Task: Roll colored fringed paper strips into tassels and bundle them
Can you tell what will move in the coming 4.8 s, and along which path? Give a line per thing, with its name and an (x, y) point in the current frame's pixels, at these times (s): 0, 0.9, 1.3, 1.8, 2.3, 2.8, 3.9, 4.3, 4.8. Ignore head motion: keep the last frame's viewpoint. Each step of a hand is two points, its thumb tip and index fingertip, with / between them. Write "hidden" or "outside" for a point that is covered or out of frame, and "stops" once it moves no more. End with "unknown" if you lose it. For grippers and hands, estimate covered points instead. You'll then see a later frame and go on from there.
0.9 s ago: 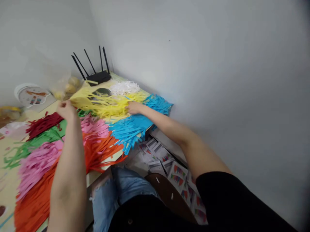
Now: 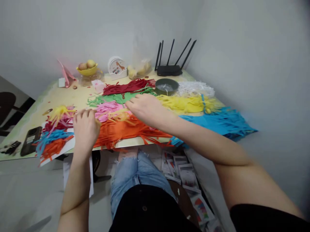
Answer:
yellow fringed paper sheet: (116, 116) (132, 110) (129, 114) (130, 117) (124, 124) (130, 118) (133, 123) stops
left hand: (101, 119)/(103, 111) (119, 112)/(119, 111) (114, 116)/(113, 120) (110, 124)/(118, 126) (122, 133)/(122, 121) (122, 122)/(120, 126) (122, 127)/(118, 127) (120, 126)/(121, 125) (124, 126)/(119, 128)
right hand: (131, 107)/(129, 110) (140, 106)/(139, 107) (154, 108)/(142, 111) (151, 111)/(138, 109) (135, 127)/(141, 127) (140, 117)/(142, 121) (144, 122)/(145, 121) (144, 121)/(138, 121) (143, 121)/(138, 118)

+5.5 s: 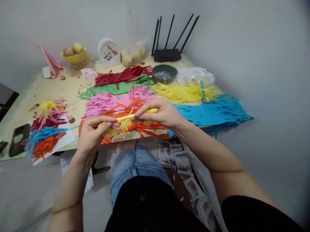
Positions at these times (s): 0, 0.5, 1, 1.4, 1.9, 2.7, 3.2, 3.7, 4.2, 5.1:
yellow fringed paper sheet: (125, 118) (126, 122) (126, 121) (127, 116) (125, 95) (110, 103) (113, 102) (111, 107) (116, 104) (105, 111)
clear twist tie: hidden hidden hidden hidden hidden hidden hidden (163, 72) (118, 88) (106, 103)
left hand: (115, 123)/(115, 122) (124, 124)/(124, 124) (121, 121)/(122, 124) (114, 110)/(124, 108) (119, 93)/(121, 92) (105, 94)/(102, 95) (108, 95)/(106, 96) (107, 98)/(104, 99) (113, 95)/(111, 96) (106, 105)/(106, 107)
right hand: (137, 118)/(135, 118) (136, 123)/(131, 126) (136, 122)/(129, 120) (122, 115)/(123, 116) (120, 90)/(119, 90) (161, 75)/(164, 72) (169, 66)/(167, 67) (164, 68)/(161, 69) (119, 83)/(120, 87) (106, 100)/(109, 104)

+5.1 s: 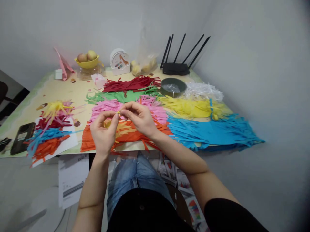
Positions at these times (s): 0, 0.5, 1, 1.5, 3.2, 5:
yellow fringed paper sheet: (116, 121) (116, 124) (115, 124) (118, 123) hidden (67, 106)
green fringed paper sheet: hidden hidden hidden hidden (121, 95) (129, 92)
right hand: (120, 111)/(121, 114) (118, 115)/(118, 116) (116, 114)/(118, 116) (116, 117)/(117, 118) (132, 102)/(130, 103) (129, 100)/(127, 100)

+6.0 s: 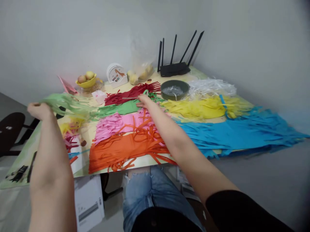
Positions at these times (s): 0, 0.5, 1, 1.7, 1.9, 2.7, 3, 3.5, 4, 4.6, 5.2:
green fringed paper sheet: (65, 104) (101, 128) (115, 137) (120, 158) (120, 154) (119, 158) (120, 159) (124, 151) (122, 155) (124, 154) (127, 157)
left hand: (46, 97)/(49, 93) (93, 121)/(98, 116) (98, 139)/(98, 135) (93, 173)/(99, 163) (108, 160)/(96, 154) (93, 169)/(96, 165) (103, 163)/(99, 168) (108, 155)/(102, 155) (104, 161)/(107, 161) (113, 157)/(106, 157) (112, 161)/(111, 162)
right hand: (131, 102)/(133, 100) (103, 127)/(100, 114) (126, 129)/(123, 127) (149, 154)/(137, 150) (140, 143)/(135, 140) (150, 145)/(140, 150) (148, 154)/(143, 157) (142, 146)/(143, 143) (141, 152)/(138, 150) (139, 149)/(138, 148) (147, 153)/(138, 158)

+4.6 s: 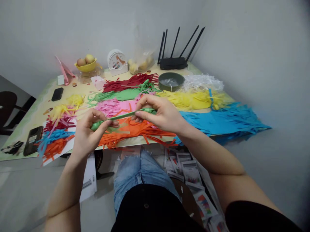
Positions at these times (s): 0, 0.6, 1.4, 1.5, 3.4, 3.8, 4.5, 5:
green fringed paper sheet: (123, 117) (124, 120) (138, 124) (137, 123) (137, 120) (134, 117) (129, 118) (120, 126)
clear twist tie: hidden hidden hidden hidden hidden hidden (130, 109) (121, 119)
left hand: (112, 121)/(106, 122) (111, 124)/(110, 127) (121, 120)/(129, 117) (121, 117)/(127, 114) (131, 110)/(128, 118) (129, 107)/(126, 110) (129, 110)/(129, 111) (119, 123)/(120, 122)
right hand: (135, 114)/(134, 114) (141, 119)/(134, 123) (131, 121)/(131, 125) (130, 123)/(129, 120) unknown

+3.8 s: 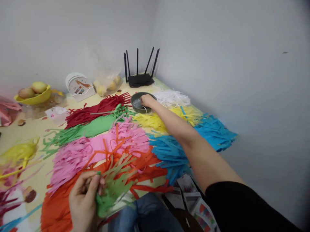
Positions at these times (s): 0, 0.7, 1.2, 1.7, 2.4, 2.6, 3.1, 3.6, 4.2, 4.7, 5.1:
green fringed paper sheet: (110, 189) (101, 203) outside outside outside outside outside outside outside outside (13, 154)
clear twist tie: hidden (100, 179) outside outside outside outside outside outside hidden hidden hidden
left hand: (100, 174)/(97, 175) (97, 193)/(99, 189) outside outside outside outside outside outside outside outside (31, 158)/(34, 157)
right hand: (139, 105)/(141, 102) (105, 189)/(104, 186) outside/(92, 230) outside outside outside outside outside outside (90, 163)/(91, 160) (107, 131)/(105, 130)

